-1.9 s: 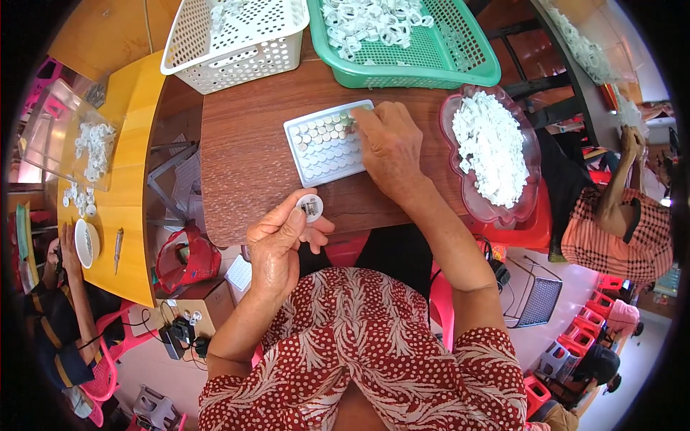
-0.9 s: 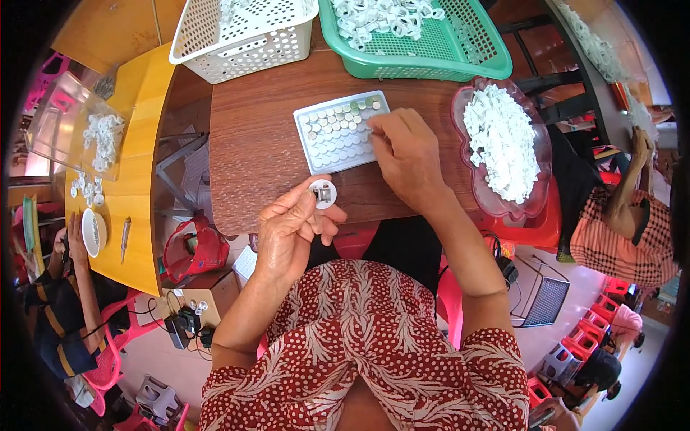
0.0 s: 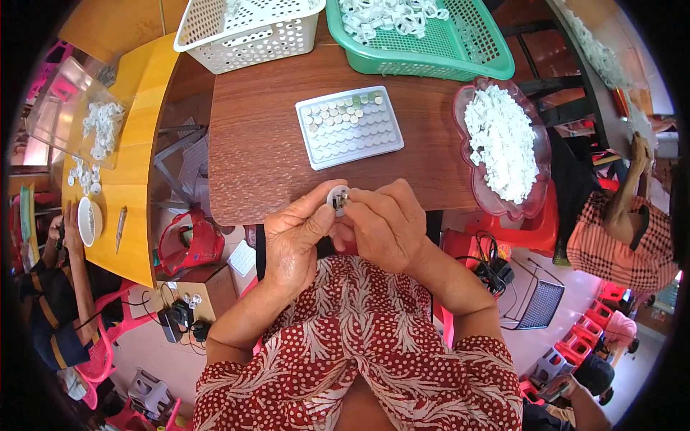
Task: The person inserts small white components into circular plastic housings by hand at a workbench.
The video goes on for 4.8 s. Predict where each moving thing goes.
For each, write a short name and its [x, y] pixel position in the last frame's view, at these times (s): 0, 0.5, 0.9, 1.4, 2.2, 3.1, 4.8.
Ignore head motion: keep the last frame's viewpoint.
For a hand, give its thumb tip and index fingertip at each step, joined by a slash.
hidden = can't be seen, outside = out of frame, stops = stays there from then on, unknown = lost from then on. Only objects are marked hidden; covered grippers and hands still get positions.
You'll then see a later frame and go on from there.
round white plastic housing: [339, 200] [341, 206] [336, 203] [334, 205] [332, 200] [329, 189] [320, 200]
left hand: [331, 207]/[338, 183] [336, 217]/[343, 192] [331, 210]/[341, 186] [331, 213]/[340, 189] [327, 206]/[338, 184] [317, 197]/[329, 172] [321, 192]/[321, 181]
right hand: [351, 221]/[354, 203] [353, 227]/[354, 212] [352, 212]/[353, 197] [349, 209]/[346, 198] [337, 199]/[348, 189] [341, 186]/[342, 177] [389, 201]/[394, 193]

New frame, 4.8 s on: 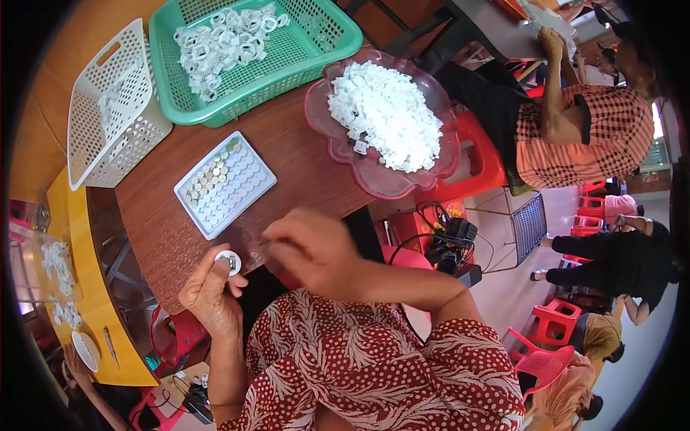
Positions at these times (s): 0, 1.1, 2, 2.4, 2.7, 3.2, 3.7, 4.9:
round white plastic housing: [227, 263] [246, 255] [224, 238] [226, 241] [239, 247] [240, 251] stops
small white plastic cover: hidden hidden [252, 246] [252, 244] [242, 248] [237, 250] hidden hidden
left hand: [223, 257]/[223, 245] [246, 257]/[243, 241] [244, 253]/[219, 221] [245, 253]/[220, 224] [255, 261]/[234, 229] [257, 261]/[239, 229] stops
right hand: [275, 241]/[274, 233] [371, 139]/[375, 139] [257, 246]/[254, 242] [257, 242]/[253, 239] [252, 242]/[246, 236] [247, 242]/[235, 240] [243, 241]/[242, 239] [249, 242]/[249, 239]

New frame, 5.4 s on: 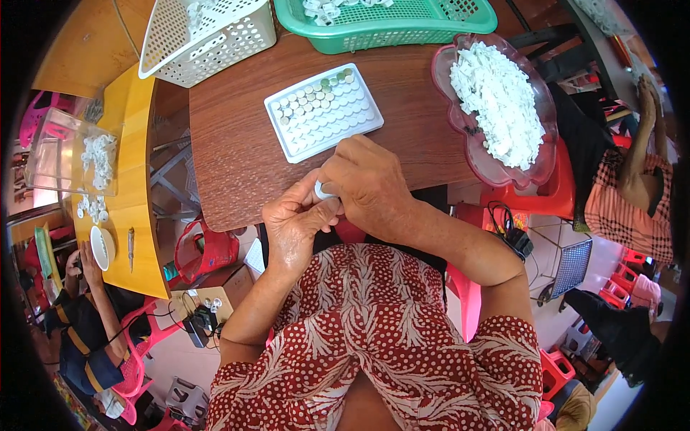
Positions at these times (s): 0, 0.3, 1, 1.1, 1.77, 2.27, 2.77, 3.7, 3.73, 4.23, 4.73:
round white plastic housing: [323, 191] [322, 187] [320, 188] [319, 187] [316, 192] [299, 171] hidden hidden hidden hidden hidden
round white plastic housing: hidden hidden hidden hidden hidden hidden hidden [321, 112] [320, 116] [314, 148] [312, 158]
left hand: [333, 199]/[329, 166] [331, 197]/[330, 166] [327, 192]/[328, 170] [324, 191]/[326, 170] [311, 190]/[316, 175] [288, 169]/[292, 153] [181, 20]/outside [288, 91]/[309, 79] [291, 96]/[313, 85] [290, 146]/[311, 132] [290, 152]/[308, 140]
right hand: [329, 193]/[336, 180] [331, 187]/[333, 176] [338, 182]/[335, 174] [337, 183]/[336, 175] [326, 197]/[335, 191] [331, 170]/[332, 165] [344, 11]/[334, 12] [332, 86]/[334, 82] [329, 94]/[331, 90] [322, 136]/[320, 129] [324, 157]/[328, 155]

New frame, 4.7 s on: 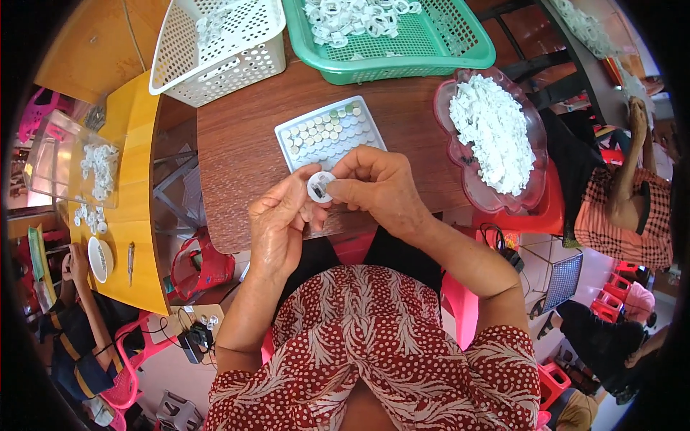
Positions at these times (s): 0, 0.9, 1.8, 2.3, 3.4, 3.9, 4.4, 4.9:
round white plastic housing: [321, 187] [332, 209] [312, 205] [312, 199] [324, 214] [308, 209] [290, 203] [295, 201]
silver button cell battery: hidden hidden hidden hidden [324, 214] [308, 209] [290, 203] [295, 201]
left hand: [301, 181]/[316, 169] [320, 205]/[337, 194] [295, 202]/[317, 191] [294, 196]/[318, 186] [313, 215]/[327, 199] [298, 212]/[313, 193] [279, 206]/[294, 189] [283, 203]/[299, 188]
right hand: [333, 187]/[337, 186] [359, 204]/[361, 200] [343, 144]/[344, 139] [346, 143]/[348, 137] [333, 214]/[344, 205] [320, 196]/[324, 190] [304, 163]/[307, 158] [323, 160]/[319, 157]

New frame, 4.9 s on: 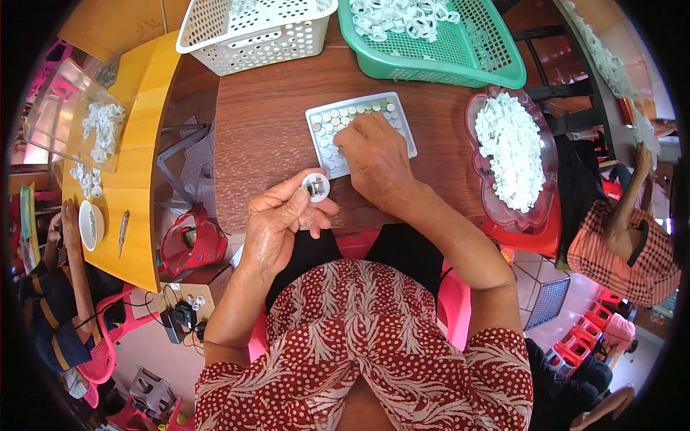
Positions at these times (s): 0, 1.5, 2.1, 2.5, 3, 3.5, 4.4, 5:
round white plastic housing: [316, 187] [321, 185] [336, 185] [343, 195] [347, 196] [344, 199] [348, 199] [352, 203]
silver button cell battery: hidden hidden [340, 183] [342, 188] [345, 194] [348, 199] hidden hidden
left hand: [305, 188]/[320, 174] [308, 184]/[326, 173] [326, 186]/[340, 170] [337, 200]/[348, 181] [342, 205]/[351, 181] [340, 206]/[351, 184] [347, 208]/[353, 184] [349, 211]/[356, 188]
right hand: [348, 150]/[346, 146] [344, 151]/[347, 144] [355, 182]/[350, 170] [356, 213]/[356, 187] [359, 218]/[357, 197] [360, 206]/[360, 192] [363, 204]/[361, 194] [361, 202]/[367, 192]

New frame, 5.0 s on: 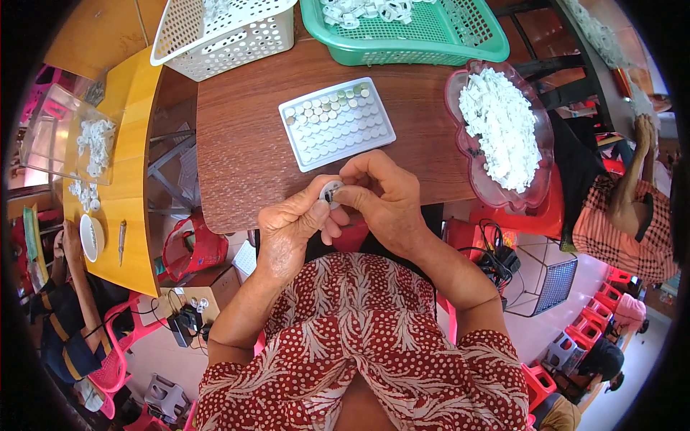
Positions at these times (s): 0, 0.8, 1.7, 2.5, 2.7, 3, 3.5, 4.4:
round white plastic housing: [331, 194] [333, 194] [320, 184] [319, 192] [323, 189] [330, 187] [310, 191] [334, 195]
left hand: [327, 202]/[335, 178] [328, 202]/[336, 178] [308, 183]/[320, 165] [310, 195]/[319, 174] [315, 192]/[321, 172] [322, 189]/[329, 172] [312, 183]/[316, 173] [332, 191]/[339, 180]
right hand: [340, 192]/[346, 181] [336, 193]/[346, 178] [333, 180]/[333, 175] [331, 192]/[335, 184] [334, 192]/[337, 183] [341, 186]/[343, 182] [397, 194]/[398, 186] [501, 154]/[503, 145]

